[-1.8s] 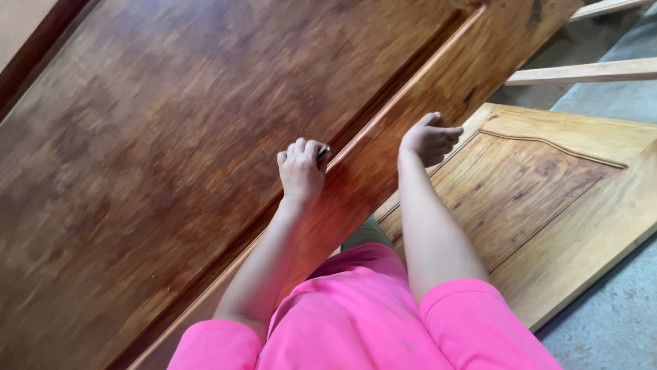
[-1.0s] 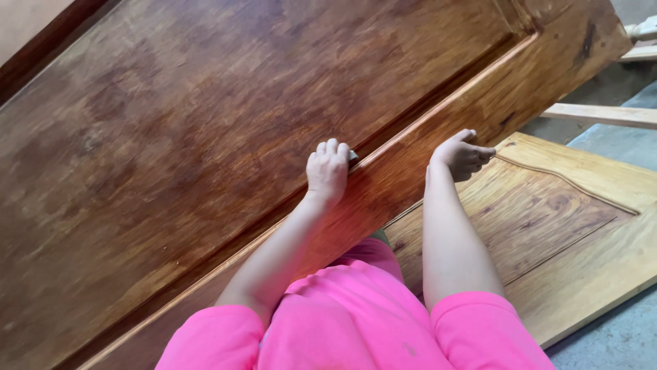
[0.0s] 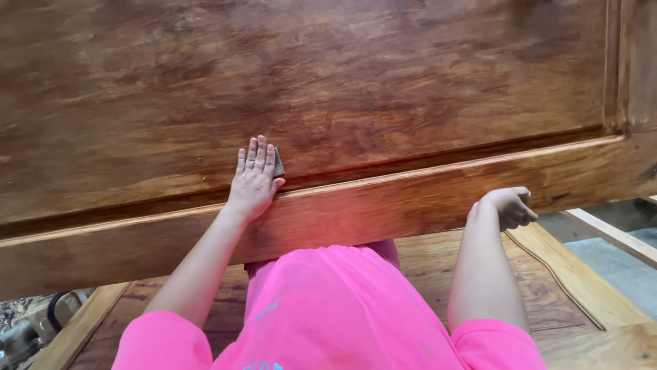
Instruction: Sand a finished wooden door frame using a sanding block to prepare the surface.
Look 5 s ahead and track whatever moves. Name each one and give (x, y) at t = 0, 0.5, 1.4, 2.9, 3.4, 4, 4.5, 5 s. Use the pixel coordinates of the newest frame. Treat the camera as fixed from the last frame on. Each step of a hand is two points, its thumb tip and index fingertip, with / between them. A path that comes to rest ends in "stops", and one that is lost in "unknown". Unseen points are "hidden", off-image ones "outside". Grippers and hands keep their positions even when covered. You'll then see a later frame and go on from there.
small dark folded sanding pad: (273, 162) (403, 137) (373, 141) (296, 161) (271, 159) (241, 156) hidden hidden
left hand: (287, 180)/(271, 144) (412, 158)/(411, 114) (383, 168)/(374, 120) (323, 180)/(291, 137) (362, 178)/(332, 132) (291, 158)/(243, 133) (172, 163)/(124, 168) (289, 154)/(253, 122)
right hand: (528, 197)/(530, 214) (528, 195)/(529, 210) (531, 191)/(530, 208) (536, 190)/(538, 204) (532, 189)/(531, 204) (540, 188)/(538, 201) (538, 189)/(538, 202) (539, 193)/(539, 202)

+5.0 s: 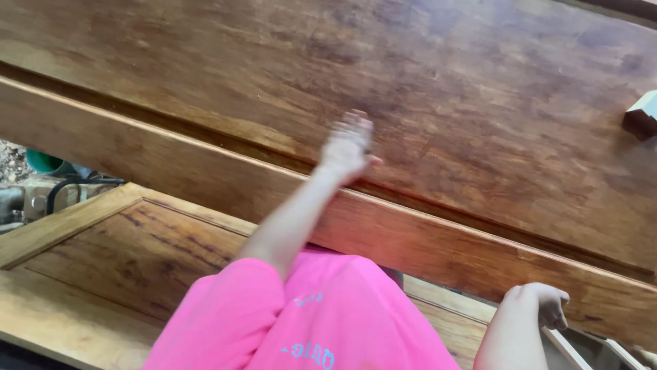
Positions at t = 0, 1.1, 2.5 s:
small dark folded sanding pad: hidden (362, 125) (383, 119)
left hand: (378, 162)/(361, 119) (401, 154)/(373, 111) (418, 147)/(398, 101)
right hand: (556, 306)/(552, 314) (562, 314)/(555, 322) (563, 326)/(550, 335)

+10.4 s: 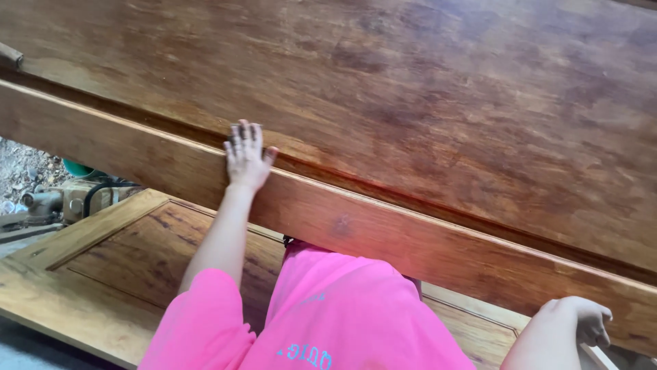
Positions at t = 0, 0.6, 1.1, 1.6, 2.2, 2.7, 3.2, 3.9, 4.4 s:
small dark folded sanding pad: (240, 134) (292, 147) (462, 176) (376, 137) (499, 190) (508, 203) (507, 221) (430, 197) (536, 215)
left hand: (278, 147)/(253, 121) (315, 177)/(305, 140) (468, 235)/(478, 189) (394, 174)/(391, 133) (489, 237)/(514, 210) (486, 251)/(520, 228) (501, 243)/(524, 236) (419, 231)/(434, 191) (526, 247)/(543, 208)
right hand: (616, 322)/(614, 349) (615, 324)/(605, 339) (600, 322)/(597, 344) (590, 322)/(582, 345) (586, 327)/(583, 356) (582, 329)/(578, 358) (577, 329)/(575, 362) (586, 329)/(584, 361) (585, 331)/(584, 361)

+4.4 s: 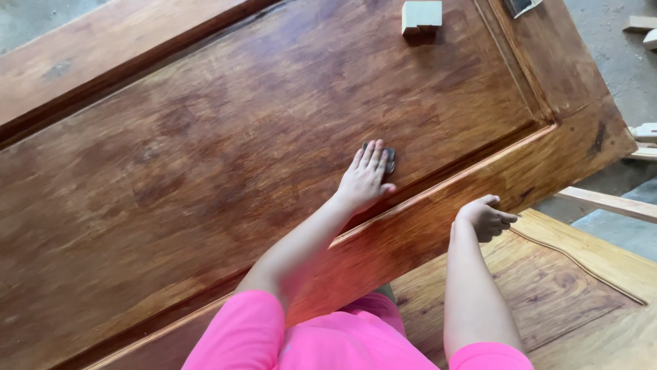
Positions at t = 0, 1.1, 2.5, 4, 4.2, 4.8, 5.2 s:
small dark folded sanding pad: (382, 159) (340, 204) (427, 162) (326, 187) (375, 165) (330, 173) (224, 231)
left hand: (397, 187)/(383, 150) (356, 237)/(342, 196) (441, 196)/(434, 153) (160, 330)/(147, 367) (160, 332)/(148, 368) (146, 335)/(133, 368) (143, 341)/outside
right hand: (499, 198)/(521, 219) (500, 203)/(523, 225) (498, 207)/(517, 228) (312, 227)/(311, 189) (337, 193)/(355, 160) (305, 201)/(315, 172) (214, 276)/(217, 233)

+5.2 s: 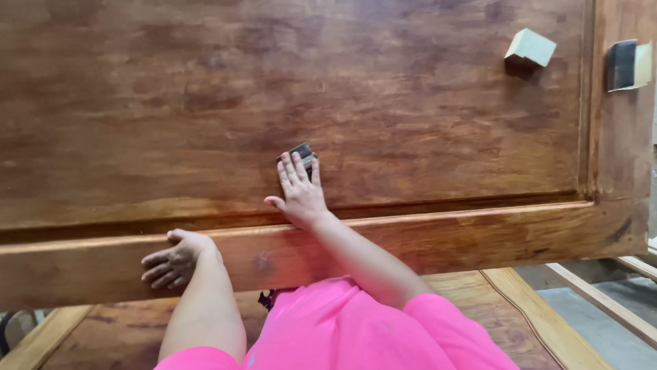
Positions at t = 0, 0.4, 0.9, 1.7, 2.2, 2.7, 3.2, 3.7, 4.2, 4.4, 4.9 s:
small dark folded sanding pad: (300, 157) (450, 139) (392, 126) (414, 110) (414, 89) (407, 90) (292, 163) (418, 135) (477, 141) (403, 150) (517, 159)
left hand: (168, 235)/(140, 262) (172, 234)/(144, 263) (171, 238)/(144, 265) (172, 240)/(144, 267) (175, 240)/(147, 268) (173, 241)/(144, 270) (176, 243)/(150, 270) (176, 245)/(150, 273) (181, 249)/(156, 277) stops
right hand: (273, 196)/(291, 157) (408, 138)/(430, 123) (365, 137)/(379, 115) (382, 108)/(408, 97) (379, 94)/(401, 78) (382, 92)/(400, 75) (282, 199)/(288, 158) (378, 150)/(408, 122) (443, 146)/(468, 124) (373, 175)/(395, 145) (493, 160)/(522, 148)

